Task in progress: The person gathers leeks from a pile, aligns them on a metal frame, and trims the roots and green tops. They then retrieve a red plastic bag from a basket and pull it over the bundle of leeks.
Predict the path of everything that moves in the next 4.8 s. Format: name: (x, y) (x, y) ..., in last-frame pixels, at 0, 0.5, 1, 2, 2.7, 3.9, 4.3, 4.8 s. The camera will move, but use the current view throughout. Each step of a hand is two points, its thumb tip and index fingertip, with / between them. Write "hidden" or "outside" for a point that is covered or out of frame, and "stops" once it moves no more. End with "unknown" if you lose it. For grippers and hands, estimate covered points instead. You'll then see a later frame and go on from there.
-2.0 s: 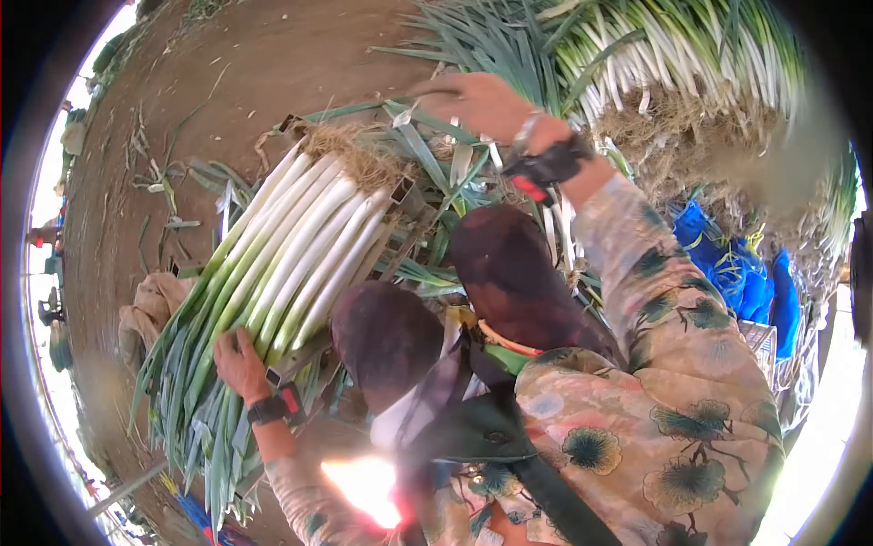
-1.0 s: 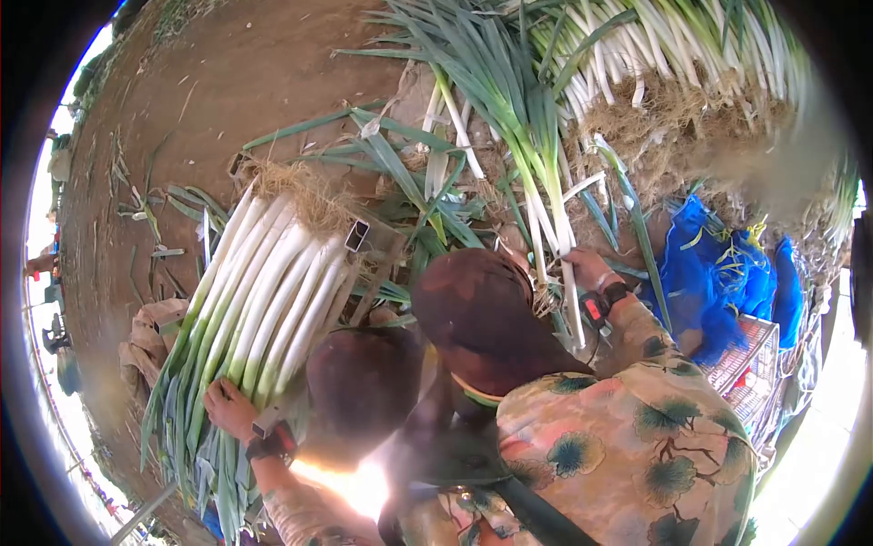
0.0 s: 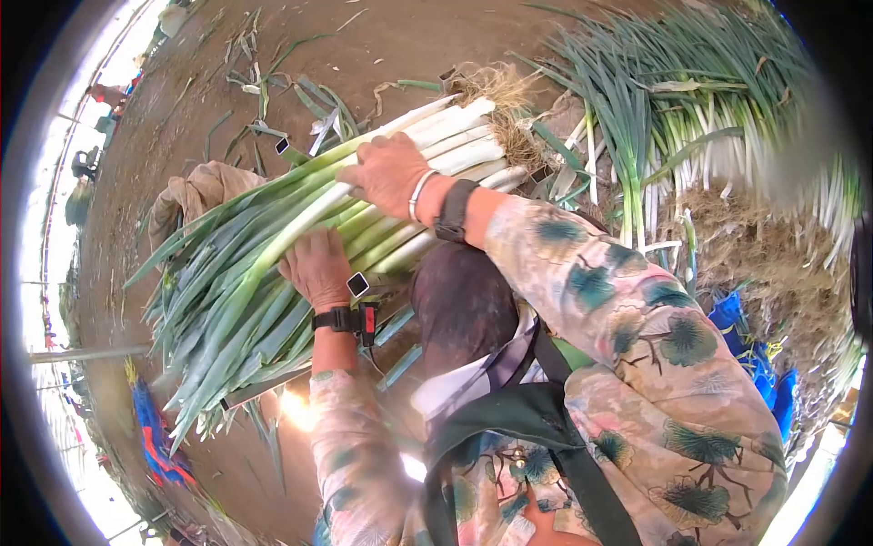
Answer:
leek with white stalk and green leaves: (303, 221) (334, 209) (332, 233) (332, 233) hidden hidden hidden hidden
leek with white stalk and green leaves: (656, 179) (656, 179) (656, 179) (645, 199) (553, 91) (306, 236) (310, 231) (325, 213)
left hand: (332, 232)/(324, 235) (328, 228)/(321, 215) (325, 227)/(318, 225) (328, 223)/(319, 224) (330, 219)/(322, 226) (329, 220)/(319, 202) stops
right hand: (358, 190)/(348, 174) (377, 197)/(366, 185) (638, 173)/(634, 173) (640, 271)/(623, 274) (610, 206)/(607, 189) (415, 171)/(406, 147) (437, 157)/(436, 129) (459, 154)/(466, 136)

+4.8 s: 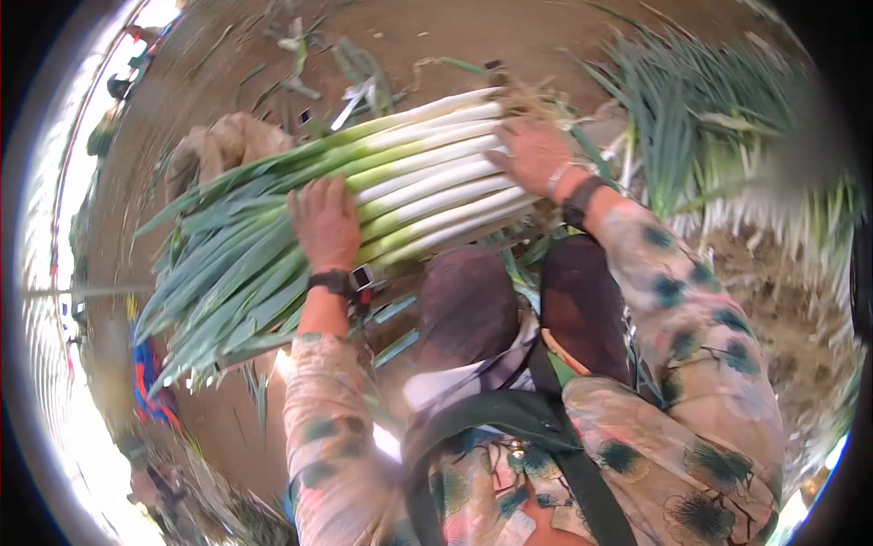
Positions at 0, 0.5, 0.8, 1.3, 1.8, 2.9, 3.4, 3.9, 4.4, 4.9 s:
leek with white stalk and green leaves: hidden (682, 211) (659, 223) (659, 233) (678, 225) (335, 163) (308, 182) (319, 177) hidden hidden
left hand: (344, 195)/(339, 179) (345, 190)/(340, 182) (343, 188)/(337, 180) (345, 186)/(339, 180) (346, 188)/(342, 183) (347, 182)/(333, 171) (342, 179)/(332, 163) (335, 184)/(333, 181) (343, 177)/(339, 162) (342, 176)/(336, 161)
right hand: (491, 154)/(502, 134) (646, 177)/(643, 173) (644, 266)/(650, 268) (643, 281)/(644, 281) (670, 278)/(663, 280) (393, 153)/(388, 138) (443, 134)/(451, 108) (476, 118)/(476, 97) (645, 274)/(644, 276) (629, 278)/(631, 278)

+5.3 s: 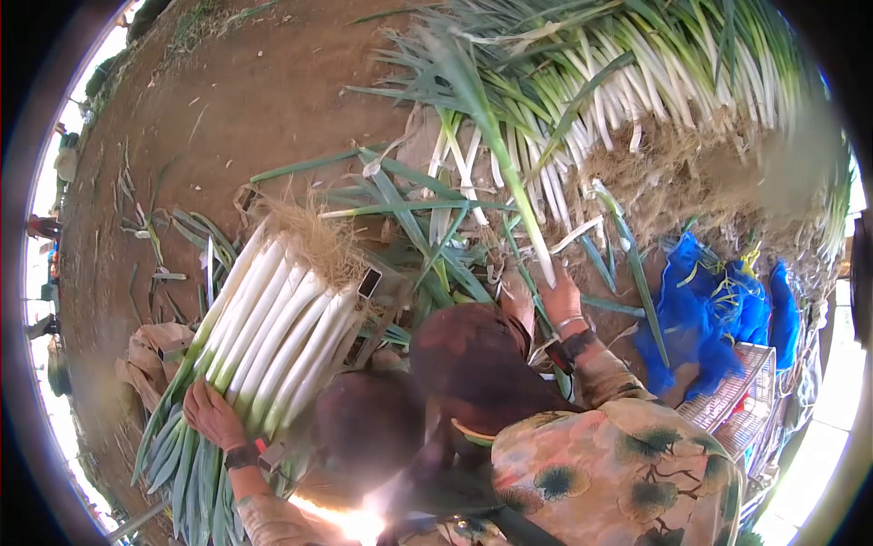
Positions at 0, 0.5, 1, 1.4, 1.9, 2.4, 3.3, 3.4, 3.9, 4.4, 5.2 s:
leek with white stalk and green leaves: (507, 167) (481, 218) (481, 176) (487, 181) stops
leek with white stalk and green leaves: hidden hidden hidden hidden hidden hidden (607, 182) (606, 185) (475, 218) stops
leek with white stalk and green leaves: hidden hidden hidden hidden hidden hidden (584, 148) (584, 148) (581, 143) (606, 177) (493, 232)
right hand: (539, 278)/(551, 258) (522, 302)/(532, 289) (523, 270)/(528, 262) (594, 165)/(596, 167) unknown

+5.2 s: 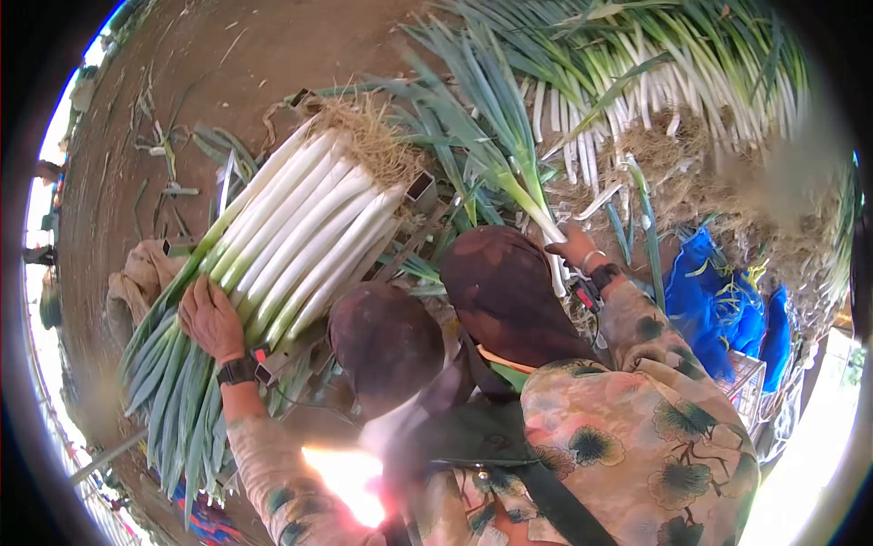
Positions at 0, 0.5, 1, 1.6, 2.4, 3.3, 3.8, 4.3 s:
leek with white stalk and green leaves: (531, 177) (534, 181) (534, 156) stops
leek with white stalk and green leaves: hidden hidden hidden (681, 55) (555, 162) (105, 261) (176, 283) (184, 294)
left hand: (212, 286)/(203, 276) (212, 286)/(202, 276) (210, 289)/(196, 279) (230, 315)/(198, 285) (212, 288)/(201, 275) (206, 287)/(201, 287) (208, 286)/(192, 282) (204, 285)/(185, 275)
right hand: (548, 249)/(558, 238) (558, 264)/(561, 261) (584, 188)/(585, 186) (704, 118)/(717, 110) (585, 262)/(594, 259) (267, 212)/(252, 182) (232, 231)/(226, 213) (251, 221)/(241, 190)

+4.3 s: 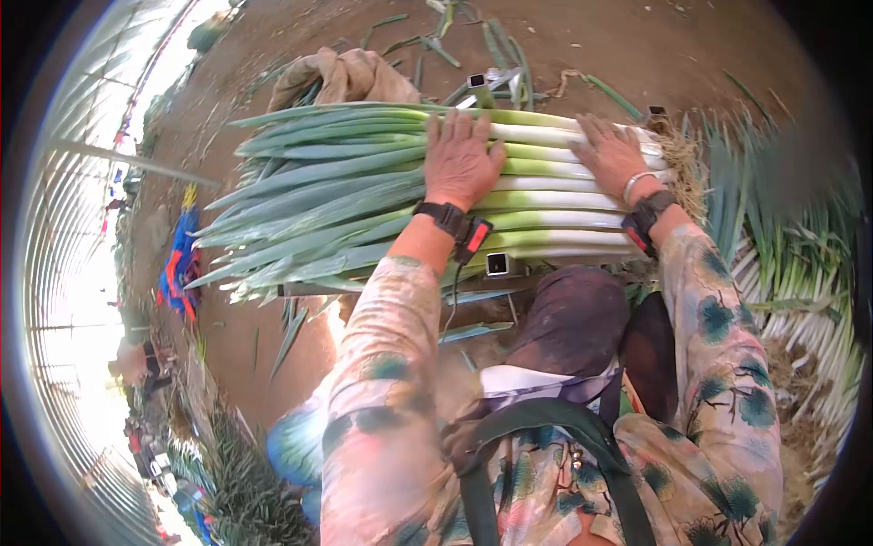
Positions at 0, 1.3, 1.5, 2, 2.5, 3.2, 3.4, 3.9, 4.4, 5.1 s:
leek with white stalk and green leaves: hidden hidden (849, 345) (823, 312) (755, 306) (751, 183) (672, 61) (464, 102) (462, 111) (433, 119)
left hand: (498, 145)/(486, 118) (479, 146)/(478, 120) (482, 152)/(481, 124) (506, 148)/(502, 122) (486, 140)/(477, 117) (491, 137)/(487, 125) (500, 139)/(494, 134) (501, 140)/(496, 132) (497, 136)/(482, 103) (492, 129)/(480, 108)
right hand: (575, 150)/(579, 120) (823, 395)/(823, 398) (825, 399)/(831, 401) (789, 374)/(794, 377) (697, 371)/(691, 371) (729, 339)/(741, 325) (729, 248)/(735, 218) (583, 122)/(572, 108) (590, 133)/(589, 121) (589, 146)/(593, 125)

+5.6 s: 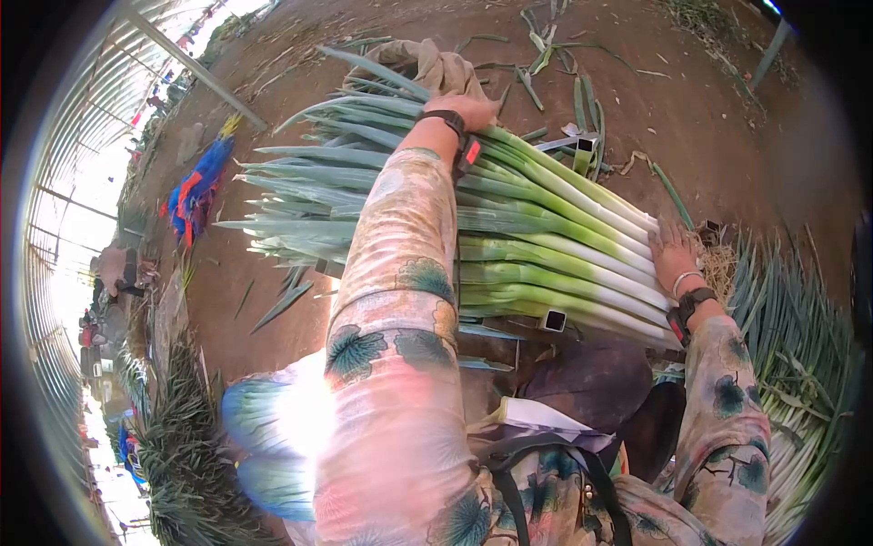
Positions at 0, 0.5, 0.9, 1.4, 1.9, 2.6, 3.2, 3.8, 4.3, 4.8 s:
scrap of pale leek skin: hidden hidden hidden hidden hidden hidden (699, 239) (693, 236) (756, 274) hidden
left hand: (494, 107)/(477, 100) (461, 138)/(441, 141) (467, 116)/(465, 106) (608, 219)/(603, 185) (604, 218)/(599, 188) (605, 215)/(605, 183) stops
right hand: (651, 237)/(663, 219) (653, 239)/(664, 220) (651, 236)/(662, 220) (648, 236)/(660, 218) (646, 287)/(669, 256) (698, 336)/(697, 334) (725, 243)/(723, 238) (697, 244)/(698, 240) (759, 274)/(763, 276) (696, 235)/(701, 238)

